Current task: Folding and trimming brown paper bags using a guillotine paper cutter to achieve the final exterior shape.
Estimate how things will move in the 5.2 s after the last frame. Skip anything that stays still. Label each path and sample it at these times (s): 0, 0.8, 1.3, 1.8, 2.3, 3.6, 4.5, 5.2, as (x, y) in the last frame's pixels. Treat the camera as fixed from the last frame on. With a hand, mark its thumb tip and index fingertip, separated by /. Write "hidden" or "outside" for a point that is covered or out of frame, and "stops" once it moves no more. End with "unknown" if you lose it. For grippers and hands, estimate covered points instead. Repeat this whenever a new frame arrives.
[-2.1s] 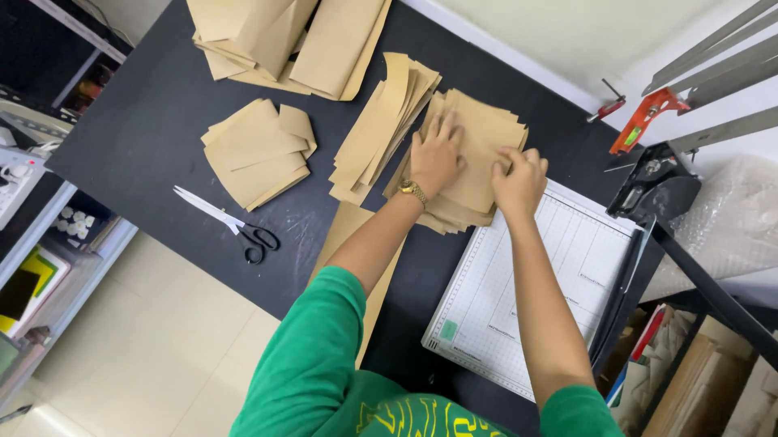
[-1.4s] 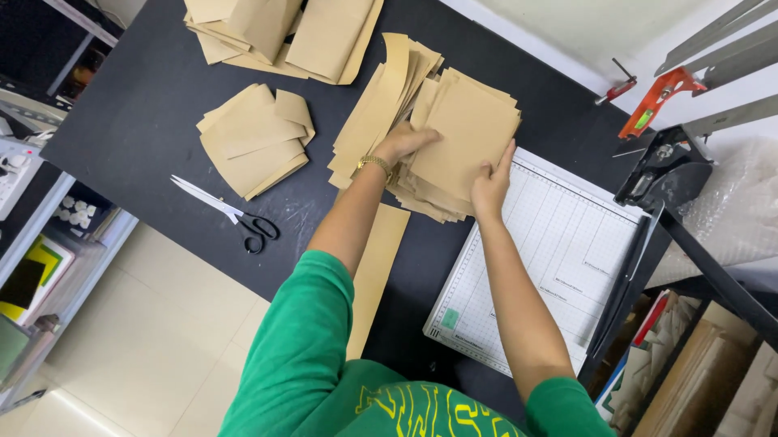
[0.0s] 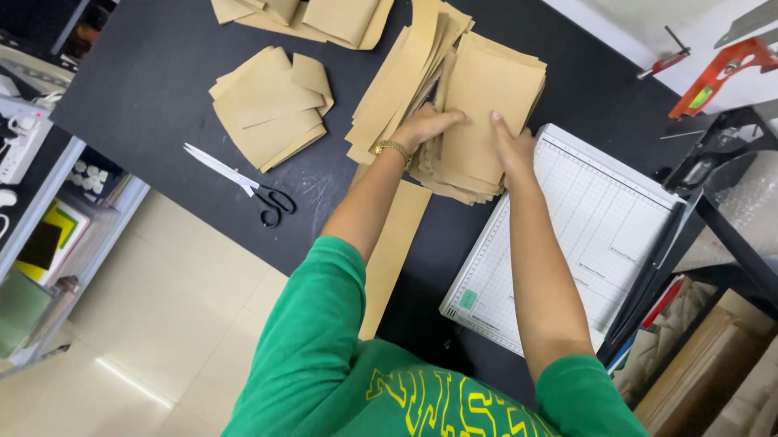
stack of cut brown paper sheets: (489, 107) (477, 118) stops
rectangular brown paper sheet: (389, 252) (389, 252) (364, 258) (513, 317) (573, 303) (631, 232) (635, 237) (586, 207)
guillotine cutter blade arm with black handle: (737, 249) (737, 249) (737, 249) outside outside (705, 375) (568, 317) (529, 297)
left hand: (481, 122)/(448, 112) (387, 172)/(366, 138) (310, 283)/(321, 262) (522, 284)/(544, 285) (568, 316)/(577, 279) (633, 244)/(644, 208) (637, 249)/(649, 212) (694, 224)/(701, 224)
right hand: (488, 109)/(513, 127) (533, 169)/(581, 152) (635, 370)/(679, 376) outside outside outside outside (526, 436)/(556, 412)

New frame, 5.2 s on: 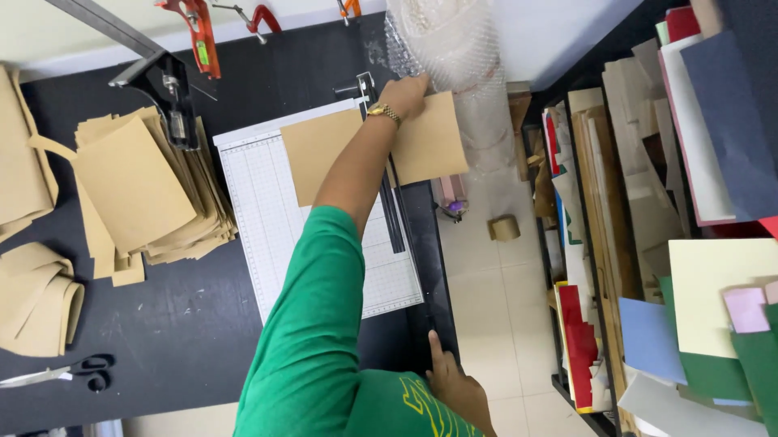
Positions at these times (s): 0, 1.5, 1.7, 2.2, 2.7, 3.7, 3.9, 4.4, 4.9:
rectangular brown paper sheet: (346, 152) (323, 261) (317, 272) (306, 300) (105, 177) (145, 188) stops
guillotine cutter blade arm with black handle: (411, 243) (502, 83) stops
bunch of narrow brown paper strips: (30, 289) (30, 289) (30, 289) (30, 289) (30, 289) (29, 294) (32, 288) outside (18, 411)
left hand: (412, 98)/(424, 90) (294, 255)/(285, 246) (286, 265)/(267, 250) (269, 325)/(259, 310) (100, 213)/(58, 194) (63, 305)/outside (44, 303)/outside outside outside
right hand: (427, 376)/(433, 336) (417, 285)/(415, 275) (376, 313)/(385, 294) (331, 294)/(333, 283) (165, 185)/(138, 163) (245, 282)/(246, 258) (245, 293)/(241, 275) (249, 294)/(248, 276) (238, 302)/(233, 276)

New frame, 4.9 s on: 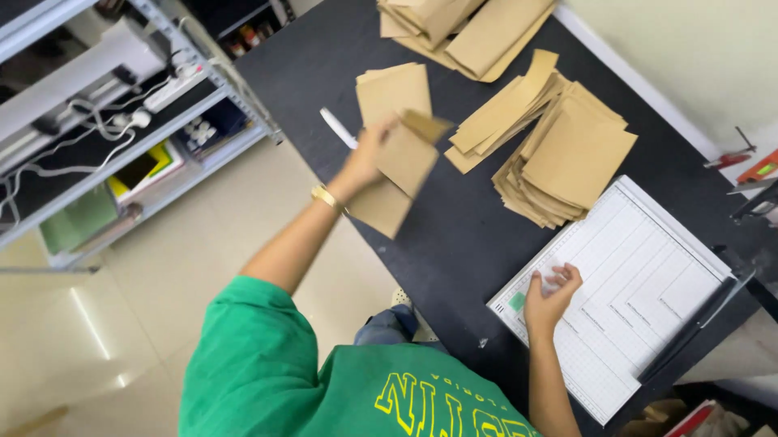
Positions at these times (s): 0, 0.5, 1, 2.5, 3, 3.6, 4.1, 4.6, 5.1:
bunch of narrow brown paper strips: (399, 170) (467, 358) (397, 250) (359, 115) (512, 63) (514, 33) (487, 15) stops
wide folded brown paper sheets: (394, 95) (394, 95) (394, 95) (394, 95) (394, 95) (394, 95) (394, 95) (403, 77) (445, 102)
left hand: (407, 143)/(411, 116) (475, 333)/(456, 342) (417, 236)/(411, 237) (368, 120)/(387, 146) (505, 102)/(511, 98) (507, 100)/(499, 79) (356, 117)/(341, 115) (407, 107)/(403, 88) (412, 119)/(413, 86)
right hand: (535, 274)/(566, 264) (498, 302)/(499, 298) (438, 206)/(434, 205) (405, 200)/(405, 184) (485, 153)/(496, 154) (469, 195)/(473, 188) (422, 132)/(427, 125) (384, 131)/(435, 97) (454, 143)/(458, 138)

